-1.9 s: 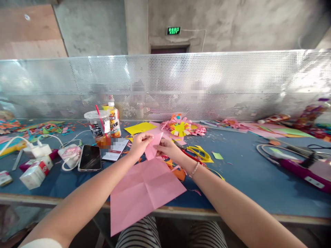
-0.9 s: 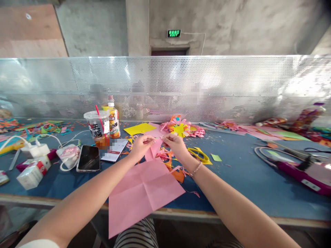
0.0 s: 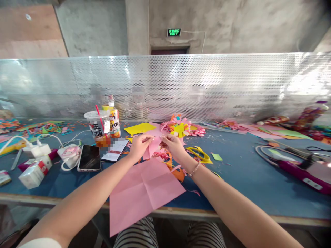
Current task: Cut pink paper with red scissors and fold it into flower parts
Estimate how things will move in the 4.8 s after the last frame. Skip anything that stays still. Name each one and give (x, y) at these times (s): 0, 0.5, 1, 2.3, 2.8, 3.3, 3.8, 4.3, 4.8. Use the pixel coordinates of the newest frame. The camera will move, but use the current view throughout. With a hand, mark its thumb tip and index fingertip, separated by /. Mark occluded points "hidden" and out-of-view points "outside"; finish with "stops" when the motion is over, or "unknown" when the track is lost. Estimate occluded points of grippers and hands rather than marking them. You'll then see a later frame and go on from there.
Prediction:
small folded pink paper: (153, 146) (153, 147) (153, 146) (153, 141) (157, 141) (160, 146) (159, 146) (159, 147) (159, 144)
left hand: (153, 139)/(155, 138) (154, 139)/(155, 138) (153, 138)/(154, 136) (150, 135)/(152, 136) (156, 141)/(155, 142) (160, 148)/(158, 148) (158, 147)/(155, 148) (158, 146)/(155, 148) (155, 143)/(151, 146)
right hand: (161, 137)/(162, 141) (160, 138)/(161, 142) (156, 141)/(160, 144) (154, 147)/(157, 148) (159, 140)/(162, 145) (165, 135)/(168, 138) (170, 131)/(171, 134) (167, 134)/(169, 138) (164, 135)/(166, 139)

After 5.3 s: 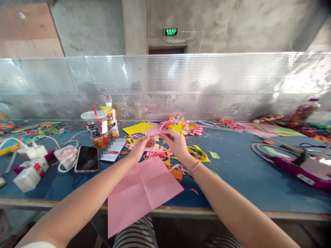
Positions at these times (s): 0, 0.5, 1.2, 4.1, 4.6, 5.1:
small folded pink paper: (154, 132) (150, 133) (162, 143) (143, 127) stops
red-handled scissors: (190, 156) (190, 156) hidden (163, 144) hidden hidden
left hand: (149, 135)/(153, 140) (151, 137)/(151, 137) (156, 141)/(159, 142) (146, 133)/(144, 135) stops
right hand: (163, 136)/(160, 135) (159, 140)/(157, 134) (165, 138)/(164, 137) (158, 145)/(159, 146) unknown

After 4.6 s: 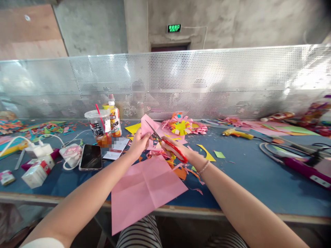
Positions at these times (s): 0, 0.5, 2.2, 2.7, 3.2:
small folded pink paper: (148, 126) (148, 126) (150, 128) (152, 130) (153, 131)

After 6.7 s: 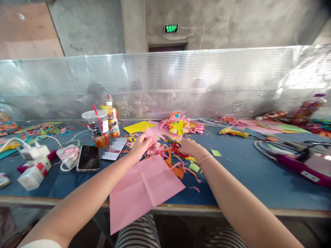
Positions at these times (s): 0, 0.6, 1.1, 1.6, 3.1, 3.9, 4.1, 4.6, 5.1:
small folded pink paper: (151, 136) (145, 131) (141, 128) (142, 129) hidden (155, 135) (155, 137) (157, 140) (159, 146)
red-handled scissors: (174, 145) (172, 137) (162, 141) (162, 142) (188, 145) stops
left hand: (154, 138)/(153, 139) (149, 134)/(148, 135) (146, 131)/(145, 132) (146, 132)/(146, 135) unknown
right hand: (179, 147)/(180, 146) (172, 138)/(174, 140) (159, 144)/(157, 145) (158, 145)/(155, 145) (175, 138)/(176, 135) (156, 143)/(164, 144) (157, 142)/(165, 143) (161, 141)/(159, 137) (161, 140)/(159, 134)

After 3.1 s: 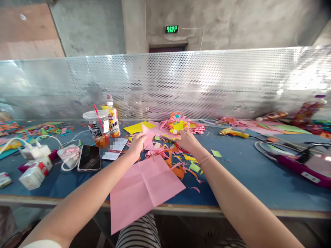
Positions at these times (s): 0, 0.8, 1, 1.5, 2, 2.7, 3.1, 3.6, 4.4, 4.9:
small folded pink paper: hidden (155, 136) (156, 138) (157, 140) (160, 146) (160, 150) stops
right hand: (175, 138)/(176, 136) (156, 144)/(164, 144) (157, 143)/(165, 143) (161, 142)/(160, 137) (161, 140)/(159, 134) (159, 141)/(159, 138) (159, 138)/(159, 140) (157, 140)/(159, 139) (159, 138)/(159, 139) (160, 138)/(159, 139)

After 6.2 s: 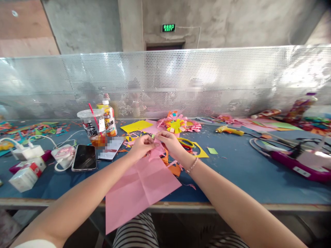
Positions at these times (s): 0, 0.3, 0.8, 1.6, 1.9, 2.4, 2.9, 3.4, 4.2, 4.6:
small folded pink paper: (156, 149) (157, 148) (158, 144) (158, 144) (156, 147) (156, 147) (150, 136) (154, 134) (156, 135) (157, 135)
left hand: (159, 144)/(153, 144) (159, 144)/(153, 144) (159, 144)/(150, 146) (157, 139)/(153, 145) (156, 140)/(154, 145) (156, 139)/(151, 146) (147, 132)/(146, 136) (152, 135)/(150, 136) (151, 135)/(152, 137) (151, 135)/(153, 138)
right hand: (156, 136)/(156, 139) (158, 134)/(158, 137) (158, 133)/(161, 136) (158, 132)/(161, 139) (156, 135)/(157, 140) (155, 134)/(155, 139) (153, 138)/(155, 134) (159, 131)/(159, 134) (160, 130)/(161, 133) (161, 129)/(162, 132)

